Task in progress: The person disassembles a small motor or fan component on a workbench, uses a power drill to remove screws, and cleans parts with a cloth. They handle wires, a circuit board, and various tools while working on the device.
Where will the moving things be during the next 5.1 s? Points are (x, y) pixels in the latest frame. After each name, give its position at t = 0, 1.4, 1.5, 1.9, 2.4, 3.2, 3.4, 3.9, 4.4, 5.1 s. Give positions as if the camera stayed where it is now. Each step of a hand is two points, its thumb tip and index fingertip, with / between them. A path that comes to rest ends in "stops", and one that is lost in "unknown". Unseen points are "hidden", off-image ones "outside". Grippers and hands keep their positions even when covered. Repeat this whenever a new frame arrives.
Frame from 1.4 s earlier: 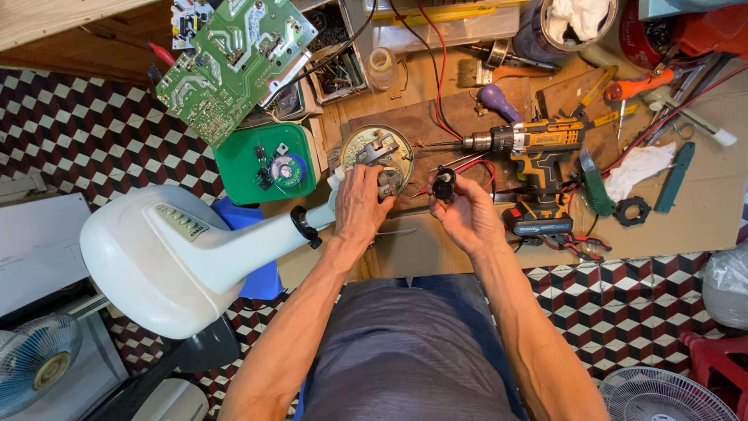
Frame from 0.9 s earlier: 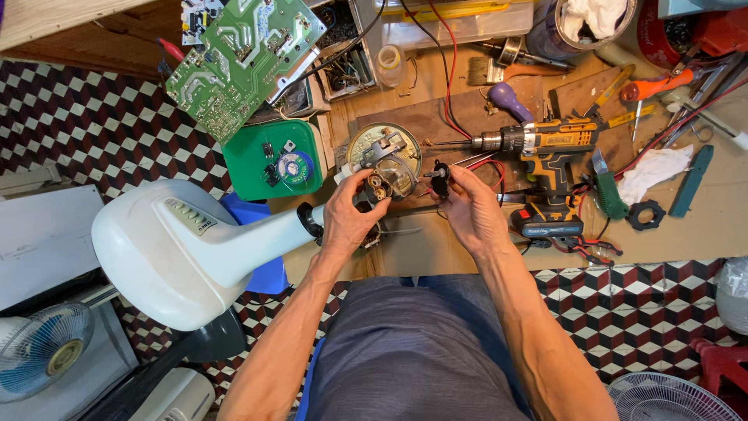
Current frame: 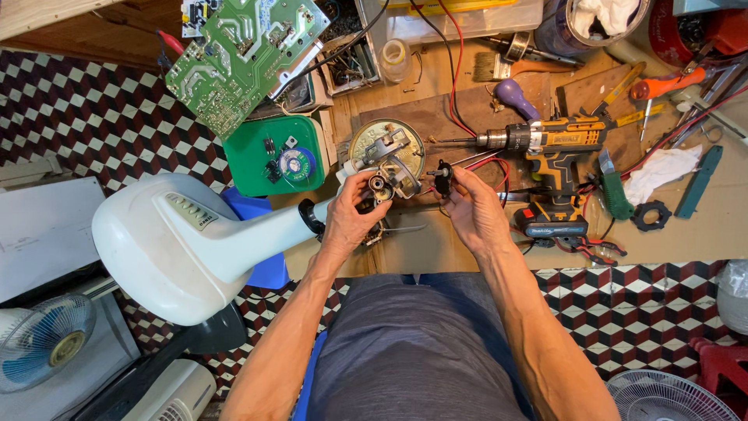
small black plastic gear with shaft: (443, 179) (459, 178) (463, 175) (449, 161) (432, 120) (432, 109) stops
fan motor head with gearbox: (389, 171) (391, 170) (390, 170) (389, 168) (386, 167) (390, 153) (389, 160) (381, 154) stops
white tissue cloth: (660, 172) (660, 172) (660, 172) (660, 172) (660, 172) (660, 172) (660, 172) (660, 172) (711, 175) (661, 190)
left hand: (390, 205)/(373, 173) (400, 199)/(378, 170) (396, 203)/(375, 174) (393, 207)/(371, 178) (391, 208)/(368, 179) (405, 190)/(379, 160) (399, 200)/(370, 169) (457, 262)/(418, 242) (582, 235)/(565, 218) (682, 215)/(684, 203)
right hand: (462, 171)/(453, 171) (476, 173)/(470, 171) (477, 169)/(471, 168) (455, 152)/(450, 155) (440, 102)/(438, 112) (589, 262)/(585, 249) (659, 240)/(658, 229) (710, 156)/(706, 148) (747, 184)/outside (713, 229)/(698, 202)

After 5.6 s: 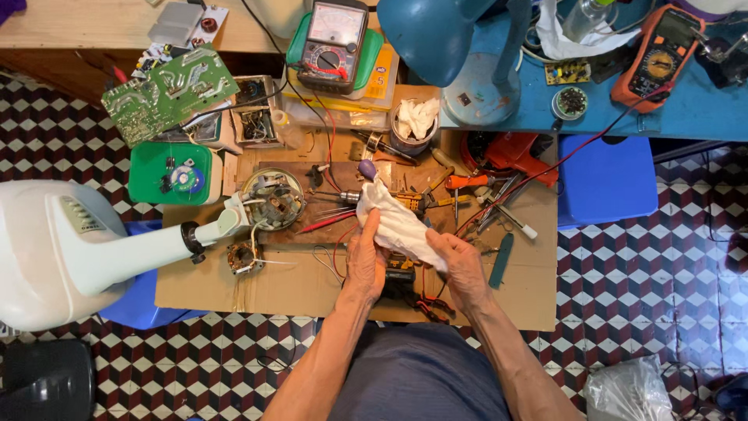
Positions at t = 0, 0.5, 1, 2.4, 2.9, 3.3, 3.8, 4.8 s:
white tissue cloth: (397, 225) (389, 216) (394, 215) (377, 244) (398, 215) (386, 157) (381, 174) (378, 176)
left hand: (372, 216)/(378, 209) (361, 208)/(370, 205) (339, 202)/(350, 197) (347, 228)/(360, 222) (387, 222)/(382, 207) (319, 219)/(315, 208) (335, 183)/(333, 175) (285, 205)/(285, 210)
right hand: (432, 234)/(427, 244) (424, 247)/(421, 246) (445, 242)/(441, 243) (408, 245)/(403, 240) (403, 212)/(399, 206) (393, 154)/(396, 152) (386, 186)/(386, 174) (394, 201)/(399, 197)

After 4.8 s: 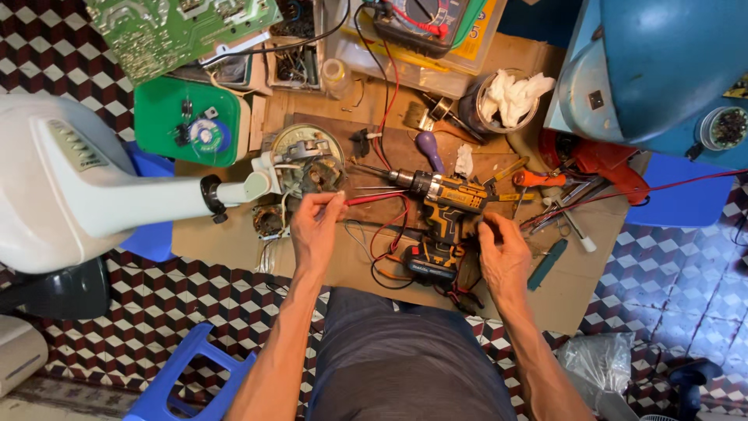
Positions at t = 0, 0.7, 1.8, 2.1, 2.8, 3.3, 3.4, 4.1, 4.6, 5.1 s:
fan motor head with gearbox: (309, 165) (309, 165) (309, 165) (309, 165) (309, 165) (309, 165) (309, 165) (309, 165) (318, 181) (316, 184)
metal tweezers: (378, 188) (361, 197) (383, 278) (403, 273) (364, 259) (367, 257) (366, 256) (364, 255) (377, 230) (361, 216)
tiny wad of tissue: hidden (309, 300) (319, 218) (322, 212) (329, 215) (329, 218) (328, 219) (331, 226) (343, 203) (330, 197)
left hand: (340, 197)/(338, 200) (303, 311)/(311, 302) (307, 226)/(318, 217) (310, 219)/(319, 212) (314, 217)/(323, 215) (315, 217)/(321, 215) (316, 217)/(321, 215) (322, 220)/(325, 217) (324, 223)/(303, 187) (329, 208)/(310, 182)
right hand: (483, 224)/(486, 214) (372, 202)/(372, 194) (394, 268)/(383, 250) (377, 254)/(370, 240) (338, 252)/(341, 234) (341, 251)/(342, 234) (342, 251)/(342, 234) (343, 250)/(348, 236) (359, 225)/(363, 218) (347, 212)/(348, 204)

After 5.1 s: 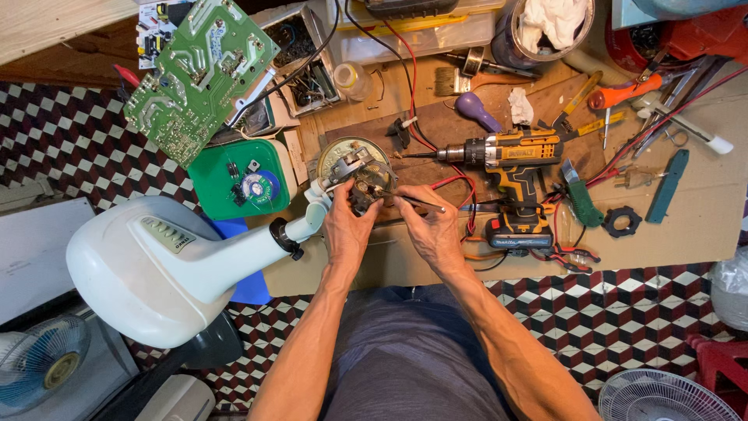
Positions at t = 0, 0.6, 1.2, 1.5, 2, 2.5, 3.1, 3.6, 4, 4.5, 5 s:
metal tweezers: (415, 201) (402, 201) (394, 203) (393, 203) (400, 216) (393, 208) (405, 193) (417, 194) (410, 196) (407, 201) (397, 208)
right hand: (399, 203)/(397, 193) (387, 203)/(386, 194) (383, 201)/(381, 193) (389, 206)/(381, 196) (403, 213)/(383, 206) (383, 210)/(379, 199) (388, 189)/(388, 184) (396, 190)/(393, 187) (390, 194)/(388, 190) (389, 201)/(387, 197) (387, 214)/(382, 200)

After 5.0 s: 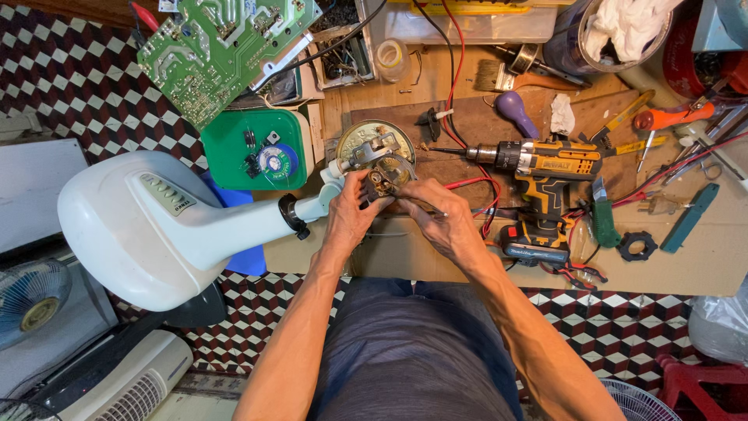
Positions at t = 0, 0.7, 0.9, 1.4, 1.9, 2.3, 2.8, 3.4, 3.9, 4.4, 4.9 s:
fan motor head with gearbox: (381, 164) (384, 163) (383, 163) (382, 161) (381, 161) (381, 161) (382, 159) (382, 152) (382, 155) (364, 158) (364, 158)
metal tweezers: (417, 202) (422, 201) (426, 195) (409, 197) (423, 188) (426, 189) (421, 186) (488, 202) (582, 255) (730, 220) outside
tiny wad of tissue: hidden hidden hidden hidden hidden hidden hidden (427, 182) (525, 210) (658, 166) (691, 151)
left hand: (390, 201)/(372, 172) (386, 200)/(369, 172) (386, 200)/(369, 173) (390, 201)/(371, 174) (389, 199)/(371, 172) (387, 199)/(369, 171) (384, 197)/(369, 170) (388, 194)/(366, 162) (386, 223)/(364, 190) (581, 117)/(591, 104) (582, 101)/(584, 92)
right hand: (405, 207)/(402, 192) (404, 202)/(405, 190) (406, 197)/(406, 186) (398, 198)/(397, 181) (404, 185)/(402, 176) (405, 192)/(406, 183) (403, 184)/(401, 174) (486, 193)/(482, 188) (589, 254)/(590, 244) (733, 213)/(733, 203) outside

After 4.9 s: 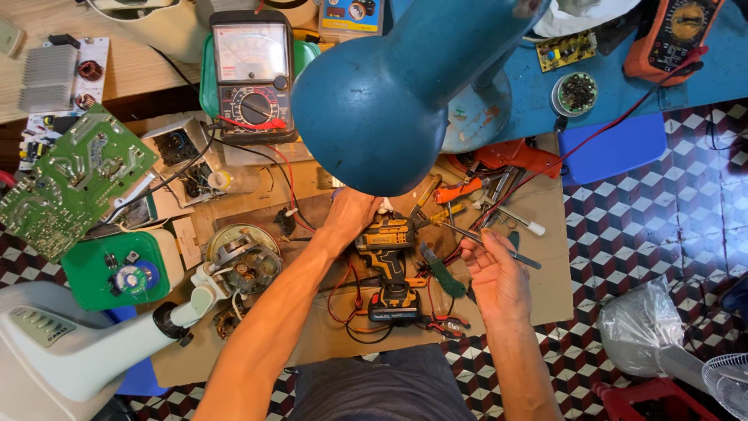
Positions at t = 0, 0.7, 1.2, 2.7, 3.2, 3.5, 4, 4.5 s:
white tissue cloth: (385, 206) (305, 210) (323, 216) (339, 230) (353, 242) (355, 241) (356, 243) (348, 254)
metal tweezers: (493, 244) (417, 267) (415, 271) (378, 236) (401, 238) (393, 233) (388, 233) (378, 238)
tiny wad of tissue: (439, 221) (359, 246) (362, 248) hidden hidden hidden hidden hidden
left hand: (379, 195)/(379, 189) (297, 234)/(306, 224) (307, 243)/(314, 231) (334, 247)/(333, 229) (346, 254)/(355, 241) (353, 247)/(356, 234) (343, 240)/(346, 236) (328, 251)/(332, 244)
right hand: (490, 239)/(488, 235) (415, 261)/(413, 253) (410, 265)/(411, 255) (376, 231)/(379, 225) (397, 232)/(401, 225) (390, 227)/(392, 219) (383, 227)/(385, 221) (370, 233)/(371, 227)

